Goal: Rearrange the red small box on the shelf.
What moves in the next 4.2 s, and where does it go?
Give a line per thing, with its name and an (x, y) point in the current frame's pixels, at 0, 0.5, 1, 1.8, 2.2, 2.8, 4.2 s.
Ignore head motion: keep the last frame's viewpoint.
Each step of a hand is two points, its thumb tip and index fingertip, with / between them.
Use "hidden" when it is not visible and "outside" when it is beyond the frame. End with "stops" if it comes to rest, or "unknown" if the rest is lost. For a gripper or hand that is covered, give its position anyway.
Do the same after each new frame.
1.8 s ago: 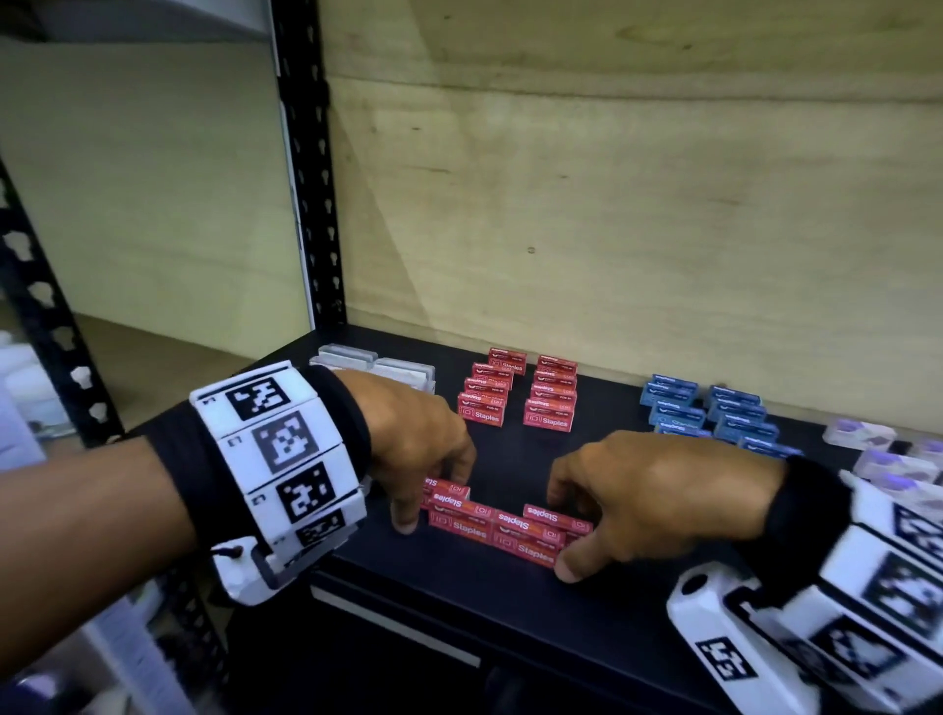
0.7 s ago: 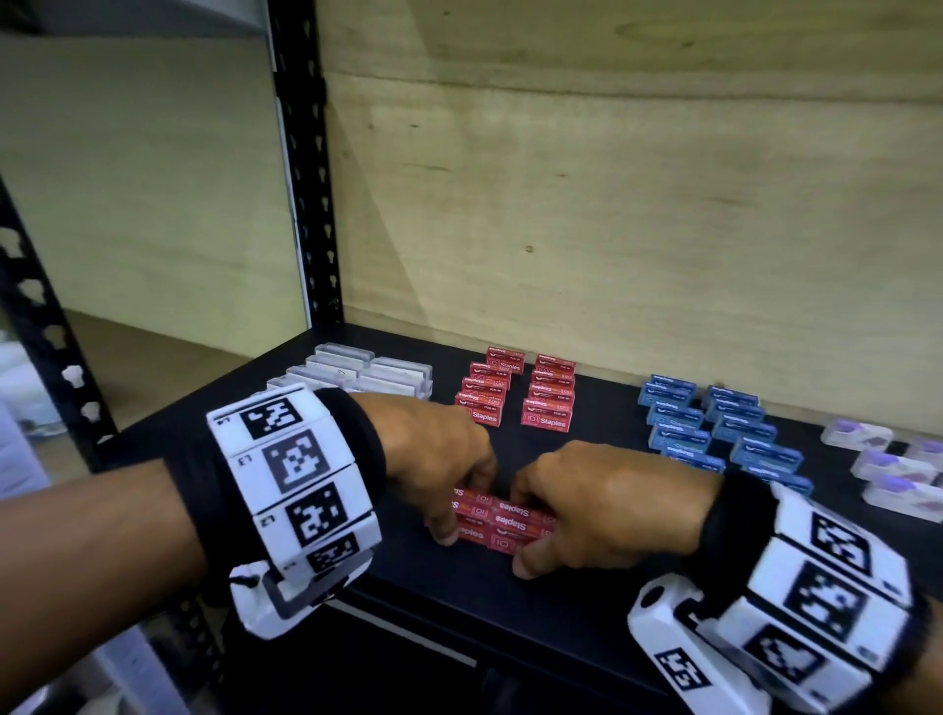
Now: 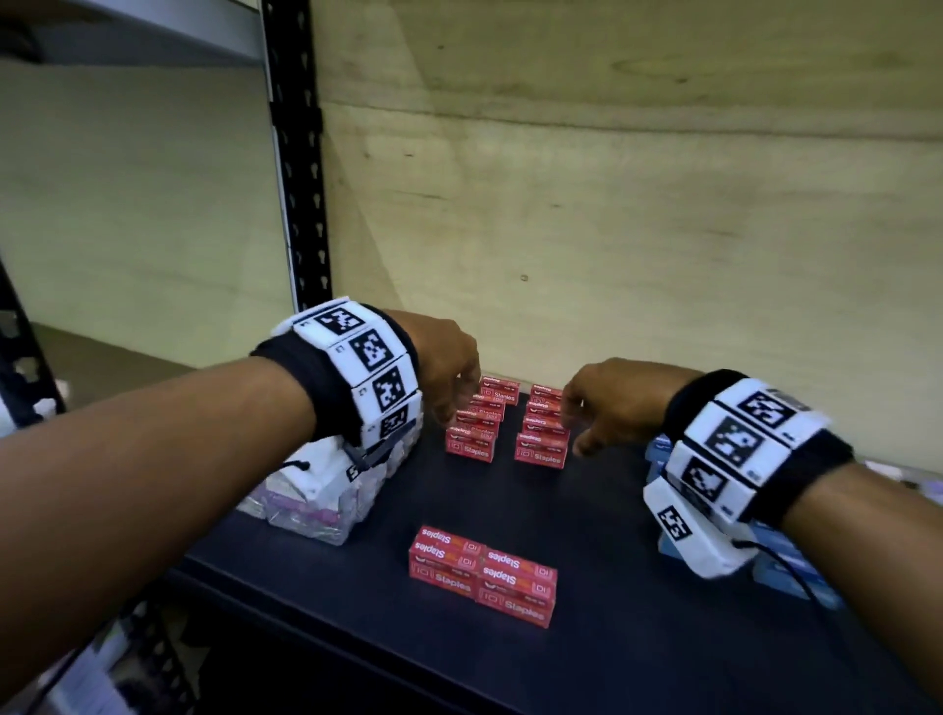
small red staples box: (470, 444) (470, 444) (466, 461) (478, 470) (458, 514) (452, 530) (456, 528)
small red staples box: (541, 451) (538, 450) (544, 462) (542, 467) (539, 529) (541, 557) (525, 554)
left hand: (455, 420)/(464, 407) (458, 427)/(466, 420) (459, 451)/(477, 431) (464, 450)/(459, 453) (452, 498)/(468, 500) (454, 514)/(450, 523) (473, 505)/(460, 510)
right hand: (571, 451)/(568, 425) (557, 453)/(558, 434) (563, 456)/(562, 445) (562, 469)/(574, 472) (548, 534)/(555, 526) (549, 549)/(546, 557) (533, 530)/(538, 549)

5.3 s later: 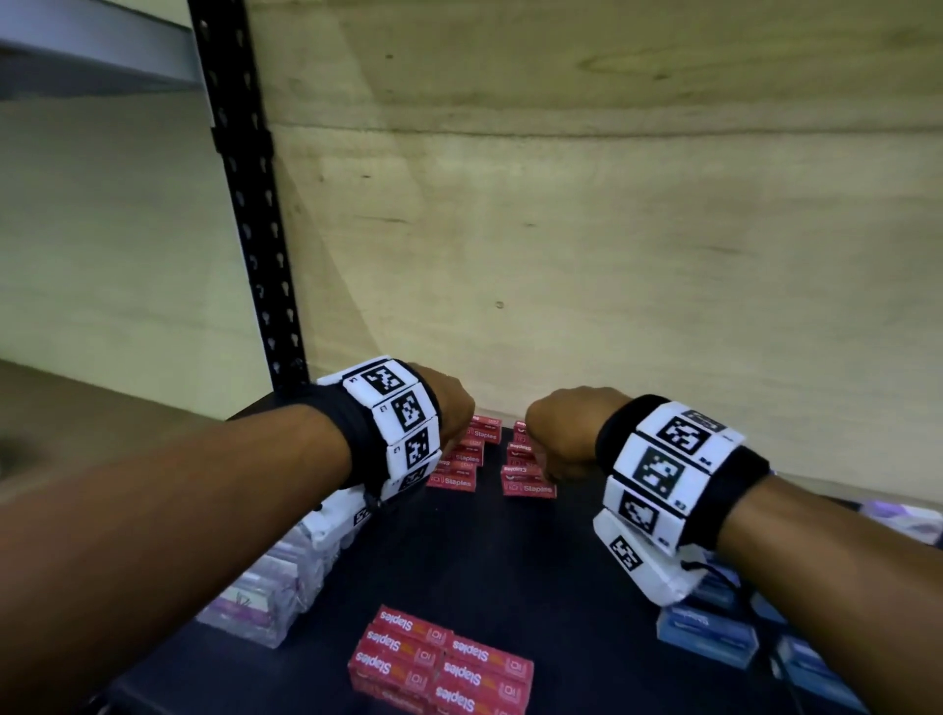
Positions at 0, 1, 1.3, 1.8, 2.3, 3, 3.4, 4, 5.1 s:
small red staples box: (452, 476) (409, 608) (414, 615) stops
small red staples box: (529, 482) (504, 645) (497, 643) stops
small red staples box: (467, 451) (467, 451) (467, 451) (467, 451) (467, 451) (467, 451) (457, 456) (424, 565) (428, 598)
small red staples box: (520, 456) (520, 456) (520, 456) (520, 456) (520, 456) (520, 456) (532, 463) (532, 606) (496, 623)
left hand: (435, 444)/(439, 446) (384, 590)/(396, 587) (405, 588)/(412, 604) (418, 602)/(426, 605) (443, 559)/(428, 551) (441, 441)/(454, 424) (444, 432)/(455, 430) (407, 540)/(421, 535) (413, 587)/(417, 590)
right hand: (552, 466)/(552, 460) (526, 663)/(536, 660) (518, 633)/(519, 654) (500, 631)/(506, 644) (500, 590)/(519, 593) (549, 453)/(553, 439) (560, 453)/(555, 449) (549, 586)/(566, 591) (507, 619)/(500, 626)

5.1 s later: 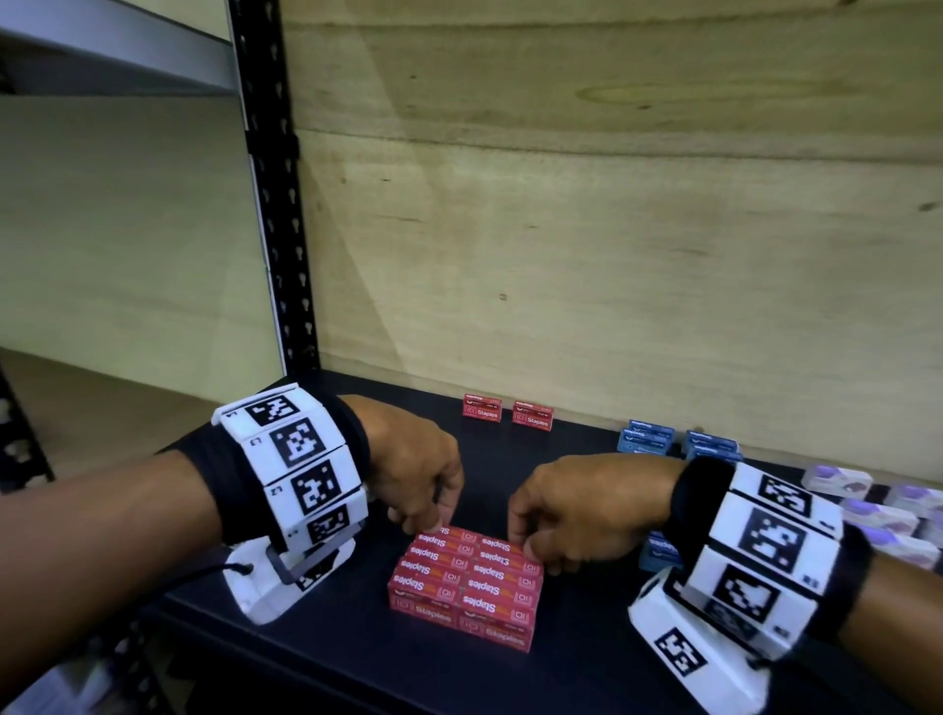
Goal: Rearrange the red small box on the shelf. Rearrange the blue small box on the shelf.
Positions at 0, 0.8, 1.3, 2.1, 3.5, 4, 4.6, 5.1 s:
small red staples box: (495, 624) (495, 624) (495, 624) (495, 624) (495, 624) (484, 623) (464, 602) (478, 607)
small red staples box: (500, 593) (500, 593) (500, 593) (500, 593) (500, 593) (494, 593) (476, 573) (481, 575)
small red staples box: (502, 578) (502, 578) (502, 578) (502, 578) (502, 578) (498, 578) (482, 560) (485, 561)
small red staples box: (507, 565) (507, 565) (507, 565) (507, 565) (507, 565) (504, 565) (488, 546) (489, 548)
small red staples box: (508, 551) (511, 550) (511, 550) (511, 550) (511, 550) (509, 550) (493, 534) (493, 534)
small red staples box: (482, 407) (482, 407) (483, 406) (450, 500) (455, 522) (454, 524) (442, 509) hidden
small red staples box: (532, 416) (532, 416) (532, 415) (528, 522) (507, 536) (514, 537) (496, 522) (496, 523)
left hand: (438, 525)/(440, 529) (470, 392)/(466, 380) (470, 398)/(475, 394) (436, 490)/(437, 487) (436, 517)/(450, 519) (415, 599)/(446, 514) (402, 587)/(428, 512) (578, 538)/(570, 483)
right hand: (518, 546)/(511, 555) (552, 404)/(557, 398) (549, 411)/(550, 408) (549, 509)/(551, 506) (519, 540)/(532, 553) (508, 658)/(538, 551) (487, 632)/(517, 541) (707, 592)/(671, 504)

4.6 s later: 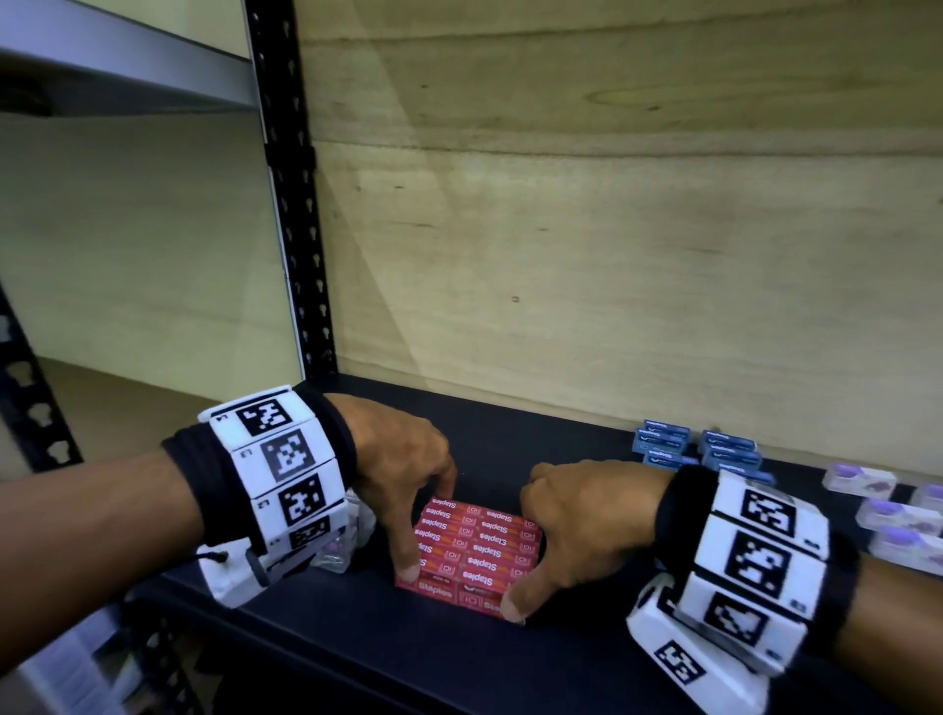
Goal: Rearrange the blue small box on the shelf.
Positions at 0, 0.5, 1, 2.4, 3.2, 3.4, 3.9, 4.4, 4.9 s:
small blue staples box: hidden (693, 560) (706, 564) (701, 666) stops
small blue staples box: hidden (799, 590) (795, 587) outside (805, 710) stops
small blue staples box: hidden (690, 525) (690, 525) (690, 525) (690, 525) (690, 525) (690, 525) (690, 526) (678, 568)
small blue staples box: hidden hidden (780, 550) (780, 550) (780, 550) (780, 550) (780, 550) (768, 542) (806, 626)
left hand: (421, 582)/(445, 511) (592, 536)/(584, 482) (702, 575)/(689, 530) (692, 673)/(718, 654) (705, 684)/(725, 652) (722, 688)/(714, 616) (714, 513)/(700, 481) (676, 526)/(675, 496) (674, 559)/(668, 536)
right hand: (503, 627)/(533, 540) (724, 590)/(686, 503) (819, 621)/(806, 571) outside outside outside/(843, 695) (833, 553)/(812, 516) (805, 548)/(800, 533) (845, 639)/(852, 627)

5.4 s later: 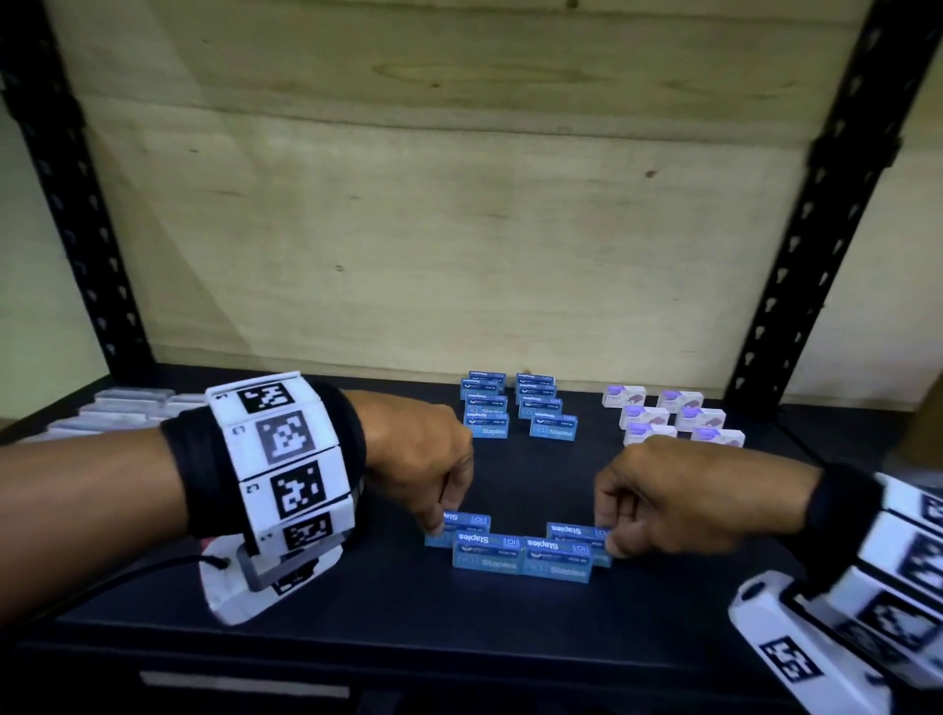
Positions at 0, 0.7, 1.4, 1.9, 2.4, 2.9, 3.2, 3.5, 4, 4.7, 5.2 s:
small blue staples box: (460, 528) (479, 529) (499, 530) (489, 530) stops
small blue staples box: (579, 537) (566, 536) (552, 533) stops
small blue staples box: (486, 426) (486, 426) (486, 426) (486, 426) (487, 424) (478, 451) (463, 488) (458, 517) (463, 519) (492, 518) (490, 516)
small blue staples box: (553, 427) (553, 427) (553, 427) (553, 427) (552, 426) (555, 467) (566, 504) (574, 526) (563, 524) (551, 523) (554, 524)
left hand: (449, 527)/(451, 513) (487, 573)/(482, 529) (510, 570)/(510, 515) (495, 424)/(488, 397) (481, 418)/(480, 406) (475, 440)/(475, 428) (461, 481)/(462, 469) (453, 513)/(455, 503) (476, 500)/(472, 507) (500, 504)/(498, 509) (499, 416)/(492, 411)
right hand: (598, 543)/(606, 532) (554, 586)/(549, 540) (548, 568)/(537, 516) (574, 423)/(571, 405) (569, 426)/(572, 418) (570, 473)/(576, 462) (582, 511)/(591, 498) (593, 536)/(597, 521) (562, 509)/(585, 524) (549, 511)/(575, 525) (563, 427)/(574, 424)

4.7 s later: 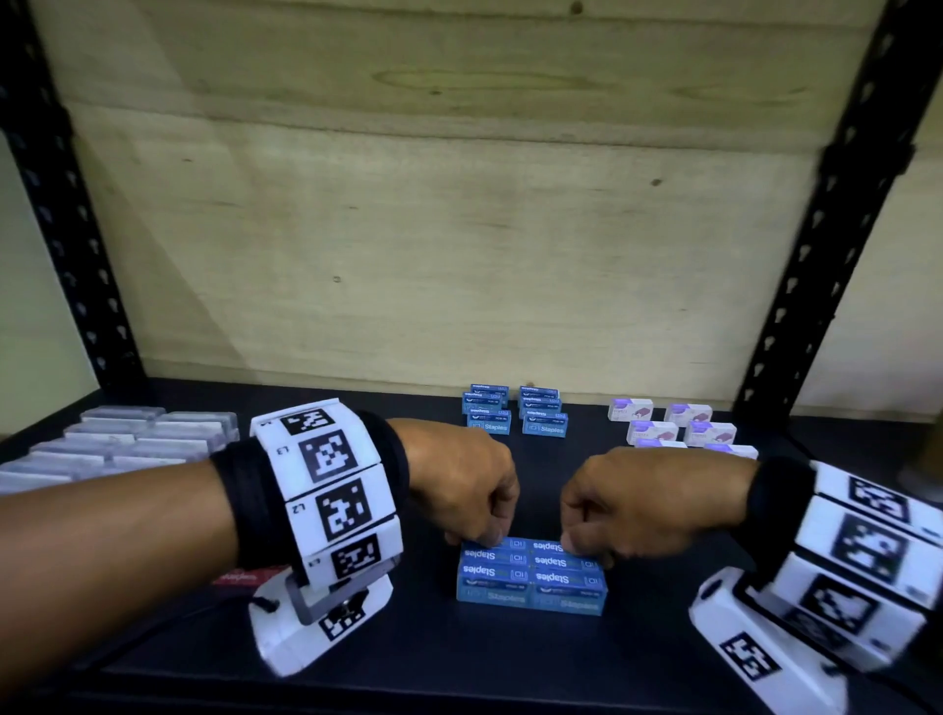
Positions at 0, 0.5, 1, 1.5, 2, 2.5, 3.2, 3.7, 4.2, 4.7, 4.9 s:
small blue staples box: (489, 422) (489, 422) (489, 422) (491, 418) (490, 454) (475, 526) (492, 530) (500, 530) (500, 530) hidden hidden
small blue staples box: (545, 423) (545, 423) (545, 423) (546, 424) (555, 457) (575, 530) (570, 537) (566, 537) (566, 537) hidden hidden
left hand: (507, 530)/(504, 534) (504, 435)/(497, 429) (489, 412)/(486, 394) (486, 414)/(485, 404) (486, 447)/(485, 439) (462, 521)/(465, 513) (492, 518)/(497, 524) (503, 504)/(505, 509) (482, 399)/(480, 390) (470, 402)/(470, 386) (471, 405)/(473, 389)
right hand: (559, 538)/(586, 552) (571, 445)/(582, 442) (555, 419)/(559, 407) (557, 425)/(562, 417) (564, 458)/(568, 449) (589, 531)/(594, 521) (577, 525)/(584, 539) (562, 509)/(579, 517) (565, 408)/(566, 401) (553, 407)/(553, 396) (554, 407)/(554, 397)

